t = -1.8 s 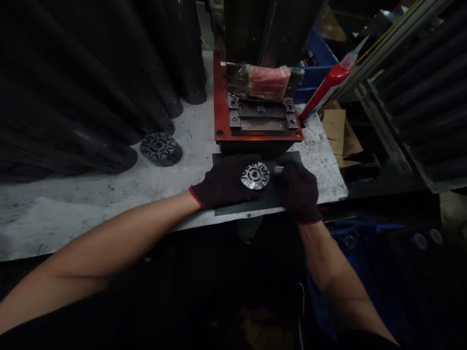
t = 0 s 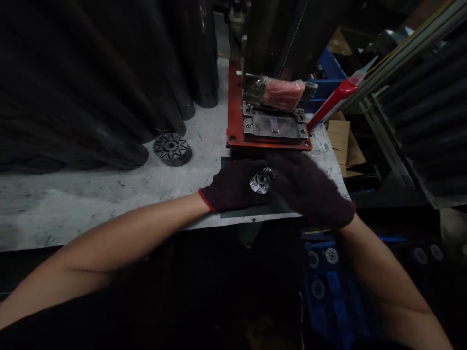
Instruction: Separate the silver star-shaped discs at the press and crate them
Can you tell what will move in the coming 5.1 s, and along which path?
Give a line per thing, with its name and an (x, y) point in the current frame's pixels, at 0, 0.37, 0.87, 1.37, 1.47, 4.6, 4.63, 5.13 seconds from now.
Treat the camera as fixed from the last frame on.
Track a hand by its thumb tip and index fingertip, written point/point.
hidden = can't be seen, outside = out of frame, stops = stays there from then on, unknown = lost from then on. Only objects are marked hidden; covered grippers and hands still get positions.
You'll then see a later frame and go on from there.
right hand: (272, 175)/(262, 153) (281, 141)/(275, 148) (276, 164)/(271, 158) (278, 164)/(274, 180) (273, 172)/(269, 184) (266, 139)/(266, 127) (272, 136)/(270, 128) (282, 173)/(272, 176)

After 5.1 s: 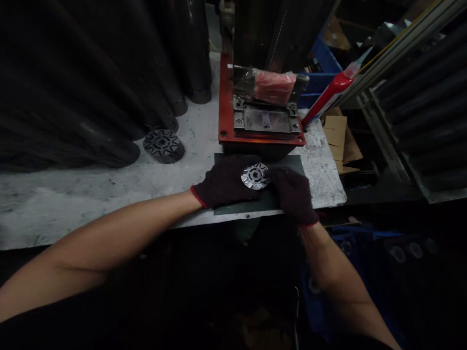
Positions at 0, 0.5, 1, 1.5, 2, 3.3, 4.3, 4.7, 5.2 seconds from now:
right hand: (275, 171)/(266, 174) (265, 184)/(251, 175) (278, 139)/(269, 150) (263, 161)/(258, 154) (269, 164)/(265, 175) (279, 169)/(265, 169) unknown

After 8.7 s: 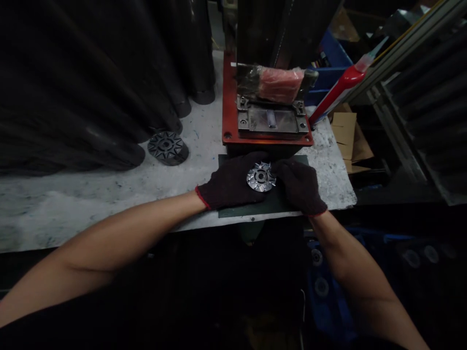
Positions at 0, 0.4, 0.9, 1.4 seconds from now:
left hand: (264, 194)/(268, 155) (262, 193)/(267, 153) (267, 189)/(274, 181) (263, 195)/(266, 156)
right hand: (278, 165)/(269, 171) (274, 179)/(263, 173) (282, 129)/(276, 129) (280, 168)/(270, 172)

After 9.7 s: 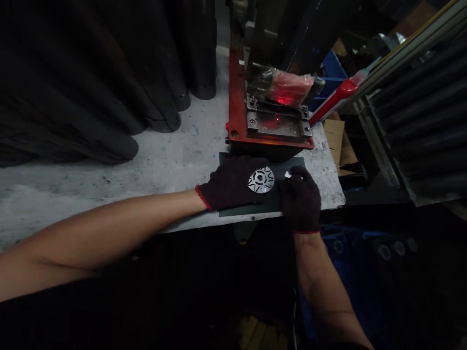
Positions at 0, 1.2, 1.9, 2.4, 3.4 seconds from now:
left hand: (263, 194)/(268, 164) (269, 188)/(270, 175) (266, 190)/(269, 172) (263, 193)/(273, 165) (263, 195)/(271, 164)
right hand: (283, 181)/(277, 185) (263, 182)/(259, 177) (274, 171)/(267, 178) (276, 158)/(275, 134) (274, 148)/(276, 127)

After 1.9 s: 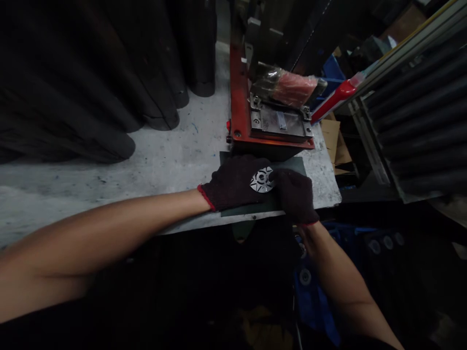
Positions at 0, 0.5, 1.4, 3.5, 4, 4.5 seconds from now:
left hand: (268, 189)/(270, 172) (265, 192)/(275, 164) (264, 194)/(272, 164) (265, 193)/(272, 166) (264, 192)/(268, 160) (265, 193)/(270, 163)
right hand: (276, 171)/(268, 177) (279, 158)/(279, 134) (278, 148)/(280, 127) (277, 154)/(272, 137) unknown

